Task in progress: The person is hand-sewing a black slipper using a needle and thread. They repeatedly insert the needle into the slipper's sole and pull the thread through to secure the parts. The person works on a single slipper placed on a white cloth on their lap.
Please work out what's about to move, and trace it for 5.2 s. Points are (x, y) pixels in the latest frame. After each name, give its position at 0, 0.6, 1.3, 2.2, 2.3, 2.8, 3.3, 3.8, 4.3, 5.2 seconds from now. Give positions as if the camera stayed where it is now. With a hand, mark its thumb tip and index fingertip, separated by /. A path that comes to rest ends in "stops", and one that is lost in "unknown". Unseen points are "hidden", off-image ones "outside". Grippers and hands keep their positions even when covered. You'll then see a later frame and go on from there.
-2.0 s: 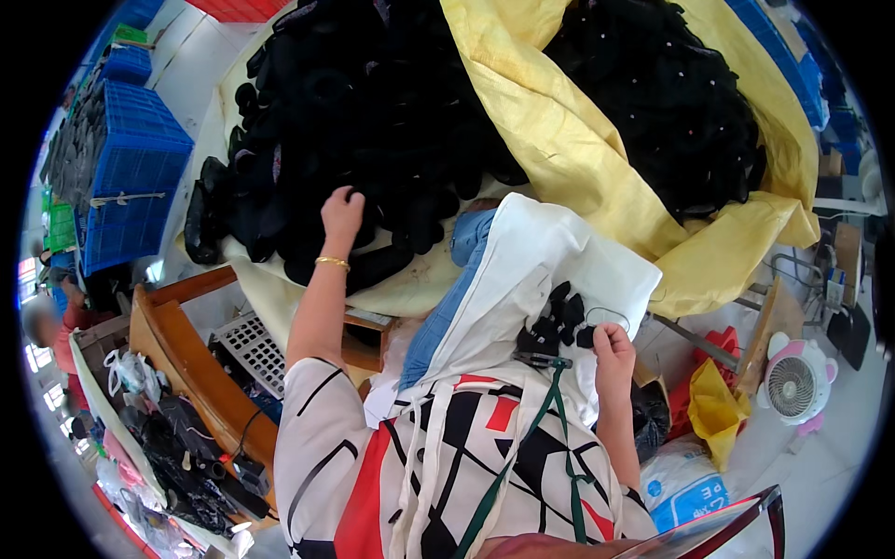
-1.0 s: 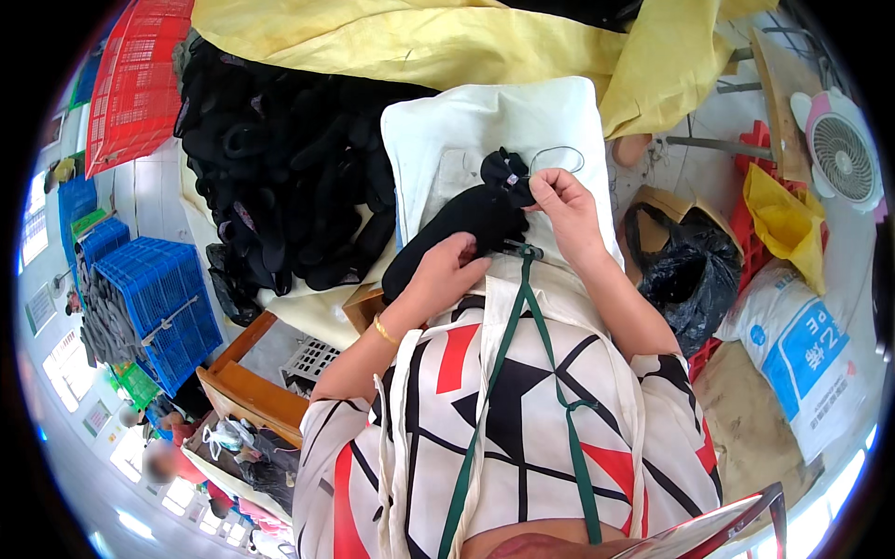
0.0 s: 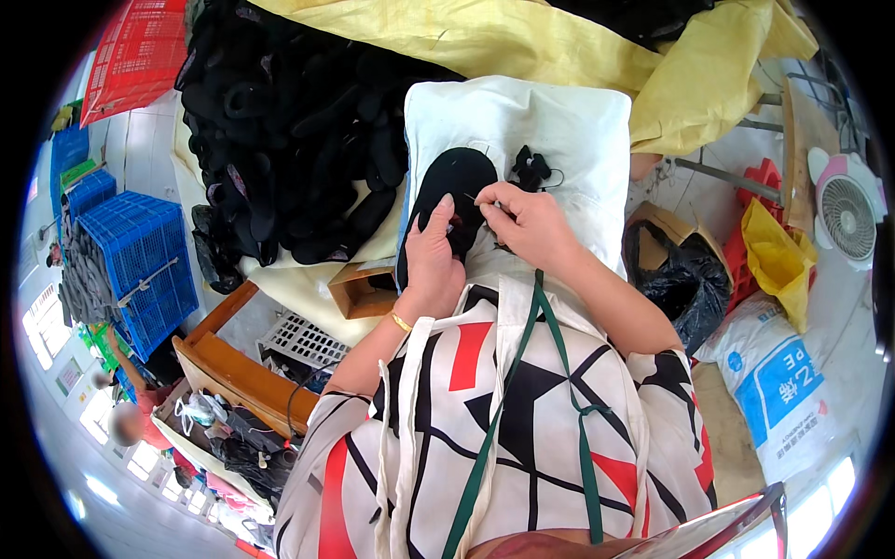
black slipper: (447, 207) (448, 210) (447, 210) (442, 214) (439, 209) (517, 184) (516, 191) (514, 204) stops
sewing needle with black thread: (474, 200) (472, 206) (474, 211) (489, 153) (511, 144) (754, 225) (717, 218) (697, 234) (611, 212) (519, 241)
left hand: (446, 197)/(448, 205) (451, 203)/(448, 206) (455, 203)/(452, 211) (471, 214)/(475, 215) (471, 208)/(474, 209) (537, 211)/(530, 196) (502, 223)/(501, 201) (521, 237)/(508, 219) (504, 221)/(505, 227) (506, 228)/(507, 229)
right hand: (488, 208)/(486, 206) (483, 212)/(481, 206) (485, 218)/(485, 211) (492, 155)/(491, 163) (508, 153)/(503, 167) (775, 242)/(766, 246) (734, 218)/(730, 220) (714, 228)/(712, 230) (615, 223)/(609, 216) (532, 253)/(528, 249)

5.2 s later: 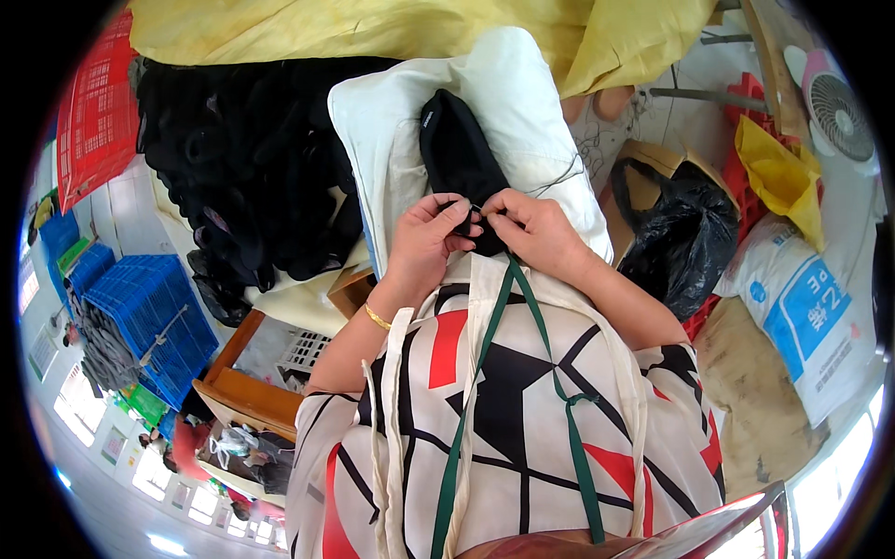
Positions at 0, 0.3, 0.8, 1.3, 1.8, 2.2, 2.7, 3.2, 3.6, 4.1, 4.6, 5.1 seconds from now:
black slipper: (463, 168) (463, 168) (463, 168) (463, 168) (463, 168) (463, 168) (442, 175) stops
sewing needle with black thread: (478, 210) (484, 210) (484, 203) (480, 204) (503, 141) (782, 104) (454, 192) (452, 230) (451, 229) (440, 226) (424, 199) (755, 58)
black bow with silver bead: (470, 214) (476, 215) (485, 203) (477, 211) (475, 218) (471, 233) (441, 233) stops
left hand: (460, 200)/(464, 200) (472, 206)/(467, 203) (483, 209)/(477, 205) (482, 215)/(474, 206) (480, 224)/(477, 209) (473, 237)/(476, 223) (442, 240)/(445, 224) (435, 259)/(443, 244) (433, 256)/(441, 243) (437, 254)/(445, 245) (433, 249)/(442, 238) (439, 237)/(443, 227)
right hand: (495, 220)/(491, 216) (492, 217)/(494, 220) (489, 216)/(483, 190) (491, 202)/(490, 194) (510, 137)/(504, 155) (814, 111)/(812, 117) (462, 194)/(459, 195) (470, 235)/(463, 228) (466, 232)/(459, 225) (449, 225)/(450, 217) (424, 210)/(427, 202) (727, 54)/(728, 64)

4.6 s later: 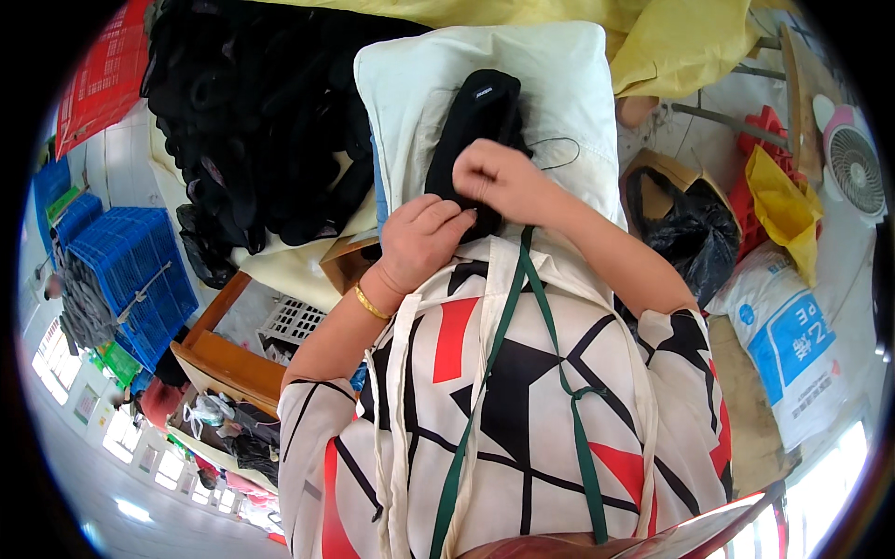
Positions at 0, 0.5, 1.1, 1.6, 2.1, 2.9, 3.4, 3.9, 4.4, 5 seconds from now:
black slipper: (471, 148) (475, 152) (473, 150) (473, 149) (473, 148) (472, 149) (474, 149) (473, 151) (471, 152) (415, 169)
sewing needle with black thread: (456, 172) (797, 104) (478, 210) (474, 210) (457, 198) (505, 110) (502, 154) (474, 157) (484, 140) (623, 102)
black bow with silver bead: (469, 215) (467, 213) (468, 208) (468, 208) (470, 208) (474, 209) (471, 207) (469, 207) (469, 202) (394, 138)
left hand: (455, 226)/(469, 216) (461, 215)/(470, 204) (455, 217)/(458, 206) (456, 217)/(457, 208) (455, 222)/(467, 210) (455, 223)/(466, 206) (449, 213)/(465, 200) (451, 211)/(461, 201) (458, 231)/(430, 224) (385, 103)/(401, 88)
right hand: (455, 183)/(459, 176) (772, 94)/(771, 102) (496, 217)/(494, 213) (487, 224)/(491, 215) (472, 203)/(476, 199) (510, 101)/(505, 123) (528, 165)/(511, 149) (486, 182)/(494, 180) (484, 161)/(503, 168) (631, 108)/(641, 114)

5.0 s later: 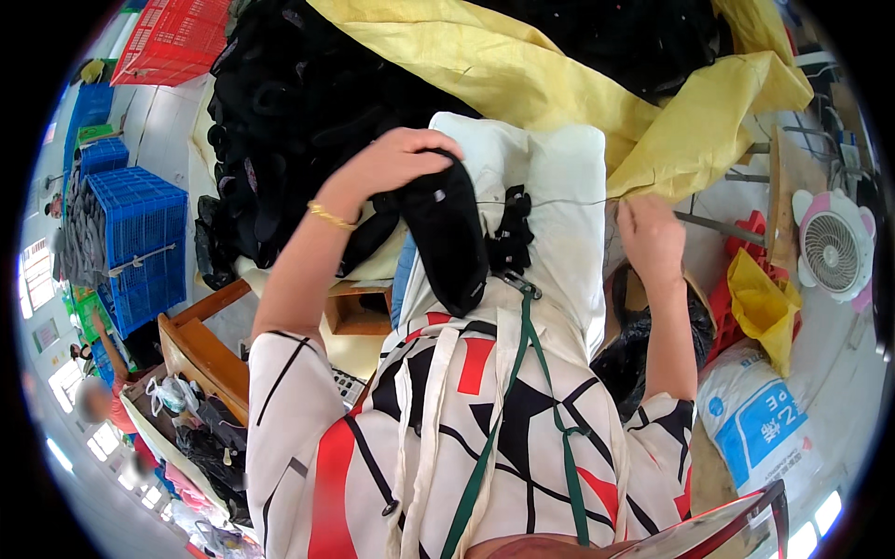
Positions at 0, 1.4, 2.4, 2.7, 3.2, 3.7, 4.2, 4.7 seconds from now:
black slipper: (443, 228) (457, 221) (460, 222) stops
sewing needle with black thread: (620, 201) (470, 200) (498, 218) (527, 211) (561, 239) (465, 198) stops
black bow with silver bead: (439, 196) (461, 201) (452, 189) (460, 185) (457, 191) stops
left hand: (440, 166)/(455, 157) (448, 210)/(446, 199) (445, 181)/(441, 188) (443, 177)/(439, 172) (477, 186)/(452, 179) (453, 183)/(446, 185) stops
right hand: (625, 207)/(632, 212) (463, 214)/(475, 202) (548, 190)/(543, 229) (560, 200)/(538, 212) (573, 232)/(572, 223) (471, 213)/(473, 216) (472, 209)/(474, 207) (472, 210)/(479, 209)

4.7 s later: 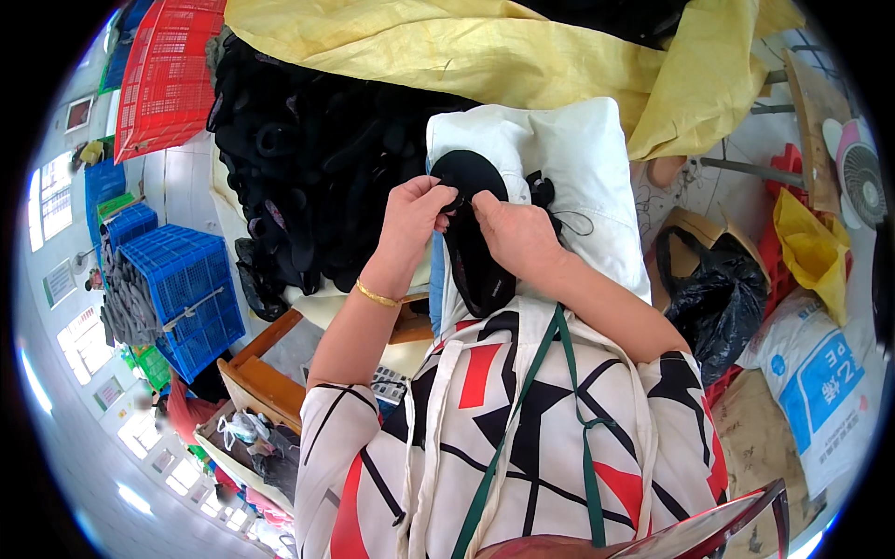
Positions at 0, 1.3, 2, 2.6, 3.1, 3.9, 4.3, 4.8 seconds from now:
black slipper: (474, 233) (479, 237) (477, 232) (479, 234) (478, 237) (509, 271) (510, 270) (502, 270)
sewing needle with black thread: (470, 201) (476, 157) (615, 143) (507, 165) (482, 152) (577, 220) (627, 264) (526, 231)
left hand: (452, 187)/(452, 196) (465, 192)/(463, 198) (469, 204)/(455, 199) (463, 212)/(466, 176) (463, 204)/(460, 172) (529, 228)/(520, 224) (533, 248)/(526, 251) (520, 246)/(513, 249)
right hand: (481, 215)/(488, 212) (482, 156)/(484, 171) (637, 127)/(636, 126) (511, 179)/(520, 173) (490, 134)/(487, 160) (581, 225)/(582, 223) (631, 269)/(633, 268) (540, 238)/(543, 234)

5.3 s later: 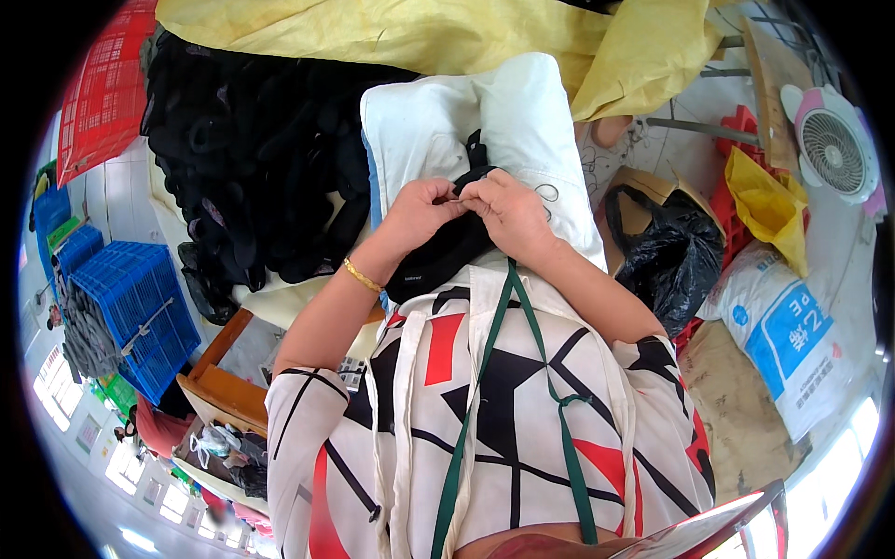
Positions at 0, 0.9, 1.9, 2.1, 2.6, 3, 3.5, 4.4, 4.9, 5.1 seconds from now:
black slipper: (446, 243) (455, 234) (464, 234) (470, 225) (465, 232) (460, 234) (469, 229) (466, 233) (452, 230) (451, 230)
sewing needle with black thread: (456, 201) (650, 207) (522, 206) (495, 242) (480, 202) (467, 204) (672, 199) (785, 200) (509, 186) hidden
left hand: (465, 204)/(460, 208) (469, 198)/(443, 200) (464, 188)/(456, 180) (495, 224)/(487, 235) (471, 218)/(469, 223) (469, 209)/(469, 210) (476, 216)/(476, 214) (481, 196)/(477, 196) (469, 183)/(463, 182) (471, 181)/(467, 181)
right hand: (470, 201)/(471, 196) (670, 201)/(665, 208) (527, 216)/(533, 204) (505, 242)/(512, 236) (499, 209)/(499, 204) (484, 200)/(483, 200) (685, 195)/(680, 205) (809, 209)/(804, 211) (516, 201)/(526, 198) (503, 231)/(525, 220)

